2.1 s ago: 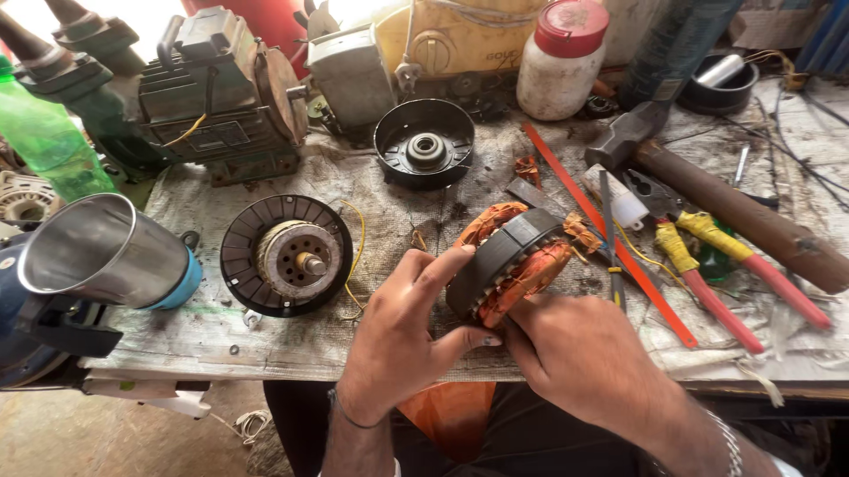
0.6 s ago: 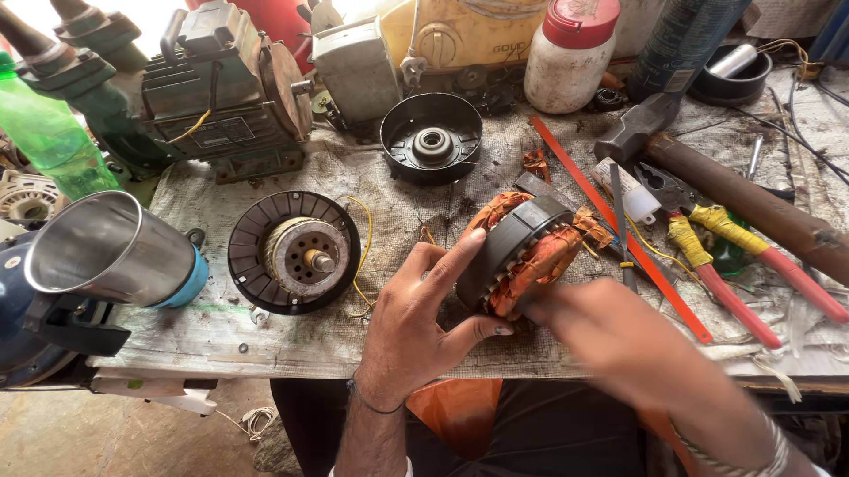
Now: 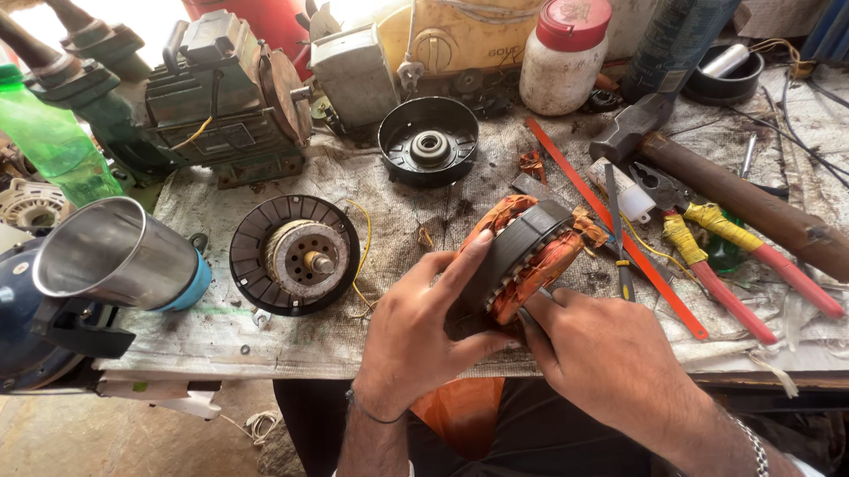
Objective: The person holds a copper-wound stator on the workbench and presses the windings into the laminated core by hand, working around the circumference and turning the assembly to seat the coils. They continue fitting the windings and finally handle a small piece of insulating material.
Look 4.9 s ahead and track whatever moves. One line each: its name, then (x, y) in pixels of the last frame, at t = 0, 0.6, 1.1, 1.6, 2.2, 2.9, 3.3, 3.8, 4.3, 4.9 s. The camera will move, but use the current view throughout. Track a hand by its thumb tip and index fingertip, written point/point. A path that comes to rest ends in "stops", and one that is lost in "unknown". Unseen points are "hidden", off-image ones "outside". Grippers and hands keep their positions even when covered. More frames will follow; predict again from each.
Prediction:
dark flat strip tool: (525, 318) (547, 325) (521, 319) (542, 319) (531, 316) (545, 323) (556, 321) (512, 323) (518, 319) (556, 324)
left hand: (510, 345)/(483, 236) (502, 326)/(481, 243) (509, 330)/(478, 239) (508, 334)/(484, 236) (507, 332)/(486, 236) (503, 333)/(478, 235) (503, 339)/(474, 235) (492, 329)/(458, 225) (492, 331)/(484, 235) (487, 329)/(489, 235)
right hand: (528, 334)/(534, 312) (548, 310)/(518, 309) (530, 328)/(533, 307) (531, 310)/(510, 313) (526, 323)/(529, 320) (526, 316)/(511, 298) (540, 280)/(516, 303) (510, 326)/(505, 305) (519, 323)/(529, 324) (560, 292)/(537, 292)

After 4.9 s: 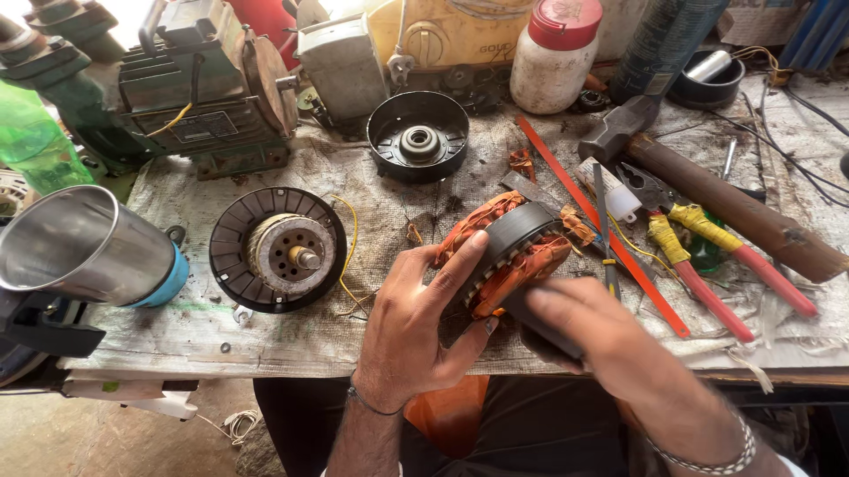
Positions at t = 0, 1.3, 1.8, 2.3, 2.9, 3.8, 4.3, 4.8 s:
copper-wound stator: (504, 256) (520, 248) stops
dark flat strip tool: (541, 322) (521, 304) (535, 310) (537, 310) (541, 309) (520, 315) (542, 324) (544, 320)
left hand: (475, 326)/(478, 232) (482, 316)/(459, 245) (491, 320)/(467, 248) (500, 321)/(471, 239) (502, 321)/(469, 227) (488, 320)/(463, 234) (496, 324)/(468, 234) (496, 323)/(471, 231)
right hand: (546, 290)/(524, 290) (518, 309)/(538, 310) (535, 320)/(548, 322) (534, 326)/(526, 309) (551, 279)/(526, 271) (533, 328)/(521, 309) (538, 285)/(522, 299) (536, 272)/(516, 301)

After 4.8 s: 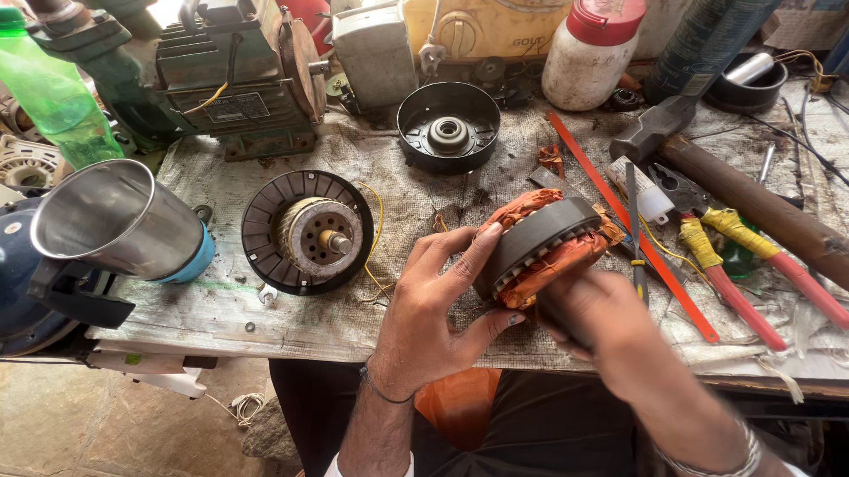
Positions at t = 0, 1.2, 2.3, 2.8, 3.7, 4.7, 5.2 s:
dark flat strip tool: (561, 319) (570, 314) (573, 309) (536, 308) (545, 308) (550, 314) (565, 321)
left hand: (515, 319)/(495, 226) (515, 319)/(496, 226) (514, 320)/(494, 225) (508, 319)/(487, 225) (517, 316)/(510, 214) (521, 318)/(484, 211) (514, 308)/(463, 205)
right hand: (556, 271)/(533, 298) (571, 266)/(543, 292) (565, 289)/(536, 282) (540, 317)/(526, 299) (545, 311)/(557, 298) (554, 296)/(527, 289) (566, 271)/(541, 264)

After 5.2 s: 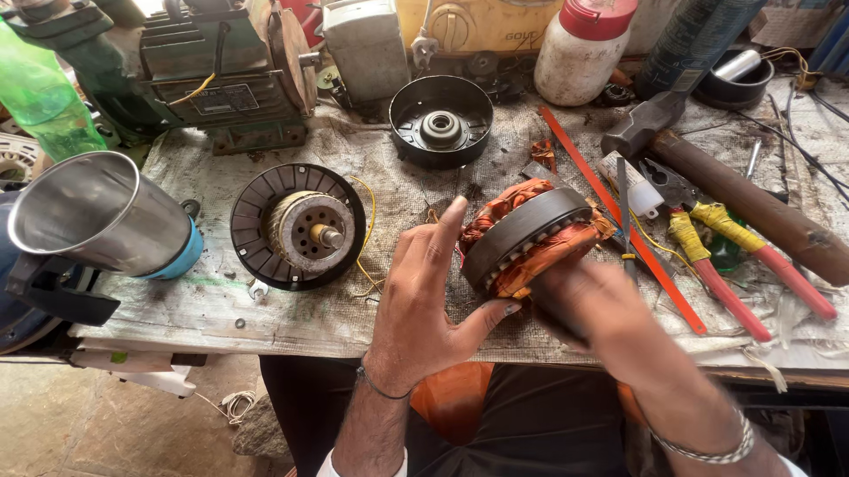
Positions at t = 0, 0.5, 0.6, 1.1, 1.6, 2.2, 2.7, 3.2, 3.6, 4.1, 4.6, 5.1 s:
copper-wound stator: (528, 240) (526, 240) (529, 239) (531, 240) (543, 246) (555, 247) (543, 244) (513, 234) (517, 244) (515, 243) (509, 242) (507, 245)
dark flat strip tool: (557, 315) (567, 305) (566, 303) (547, 314) (545, 307) (566, 325) (555, 315) (523, 297) (528, 310) (523, 310) (516, 302) (527, 299)
left hand: (506, 303)/(456, 200) (504, 303)/(464, 226) (505, 303)/(467, 231) (511, 310)/(475, 233) (522, 319)/(484, 241) (531, 323)/(494, 242) (525, 320)/(479, 238) (494, 302)/(442, 238) (491, 315)/(442, 244) (476, 308)/(441, 238) (469, 306)/(438, 236) (466, 309)/(436, 234)
right hand: (558, 265)/(533, 259) (560, 279)/(536, 280) (562, 278)/(538, 279) (552, 291)/(530, 288) (567, 323)/(556, 306) (568, 313)/(553, 304) (553, 320)/(552, 303) (514, 310)/(509, 280) (506, 318)/(509, 290) (517, 313)/(530, 304) (503, 316)/(519, 301) (505, 324)/(499, 292)

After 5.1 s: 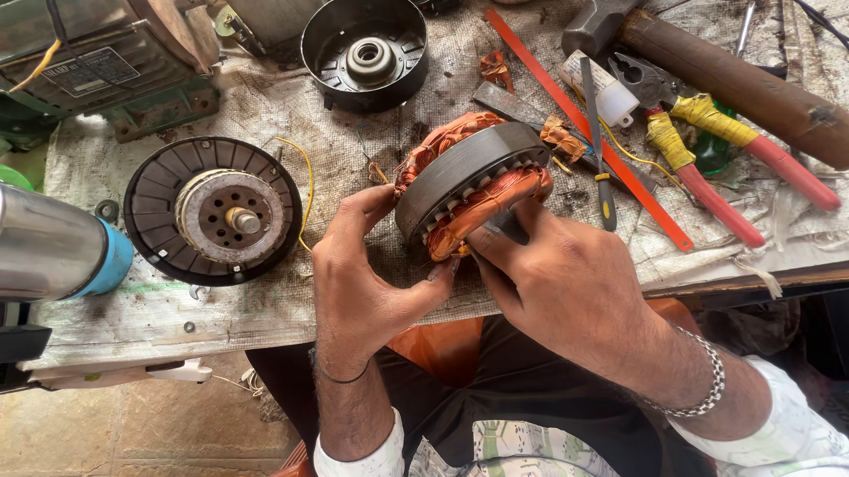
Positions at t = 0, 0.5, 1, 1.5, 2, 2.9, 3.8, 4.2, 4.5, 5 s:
copper-wound stator: (474, 184) (479, 187) (475, 185) (474, 185) (480, 186) (488, 182) (484, 184) (507, 190) stops
dark flat strip tool: (504, 238) (498, 251) (494, 241) (491, 239) (495, 239) (498, 250) (495, 241) (532, 248) (531, 270) (535, 265)
left hand: (441, 261)/(394, 186) (459, 270)/(403, 177) (458, 264)/(400, 179) (454, 264)/(396, 178) (454, 259)/(398, 180) (464, 256)/(403, 175) (471, 256)/(407, 162) (484, 263)/(423, 171) (476, 265)/(425, 174) (488, 266)/(430, 171)
right hand: (484, 269)/(474, 236) (476, 273)/(469, 243) (483, 274)/(476, 244) (472, 273)/(473, 244) (482, 277)/(472, 245) (512, 253)/(522, 247) (500, 253)/(500, 247) (534, 259)/(516, 252) (545, 261)/(521, 258) (528, 262)/(540, 254)

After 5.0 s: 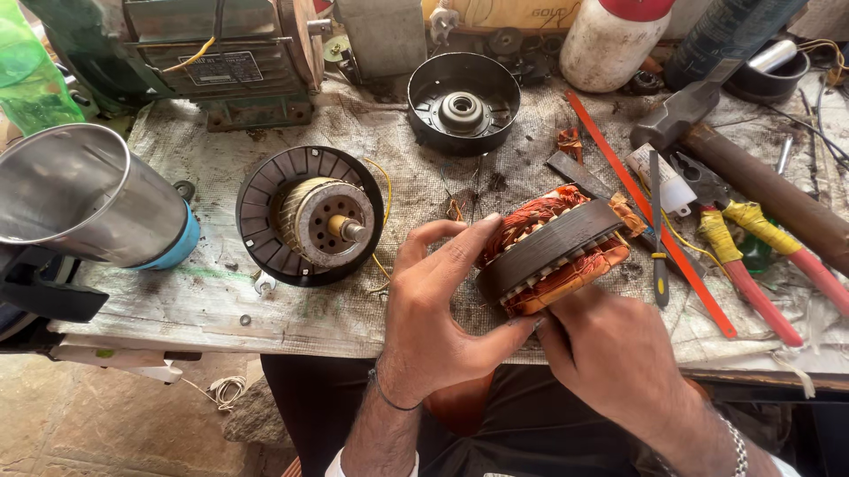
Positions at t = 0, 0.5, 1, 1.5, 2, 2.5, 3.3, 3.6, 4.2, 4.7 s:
copper-wound stator: (553, 252) (557, 241) (557, 241) (556, 245) (552, 246) (511, 247) (503, 247) (496, 252) stops
dark flat strip tool: (554, 325) (574, 303) (571, 311) (567, 322) (554, 318) (508, 311) (499, 313) (499, 303) (493, 311) (482, 315)
left hand: (527, 317)/(494, 218) (549, 321)/(443, 177) (545, 326)/(445, 181) (541, 329)/(484, 246) (538, 326)/(487, 238) (492, 301)/(469, 209) (503, 326)/(467, 214) (493, 322)/(459, 216) stops
right hand: (549, 321)/(559, 316) (566, 310)/(569, 300) (561, 309)/(568, 298) (578, 303)/(551, 307) (534, 318)/(549, 307) (515, 317)/(520, 311) (497, 317)/(509, 304) (491, 327)/(505, 318) (492, 321)/(502, 315) (486, 320)/(505, 324)

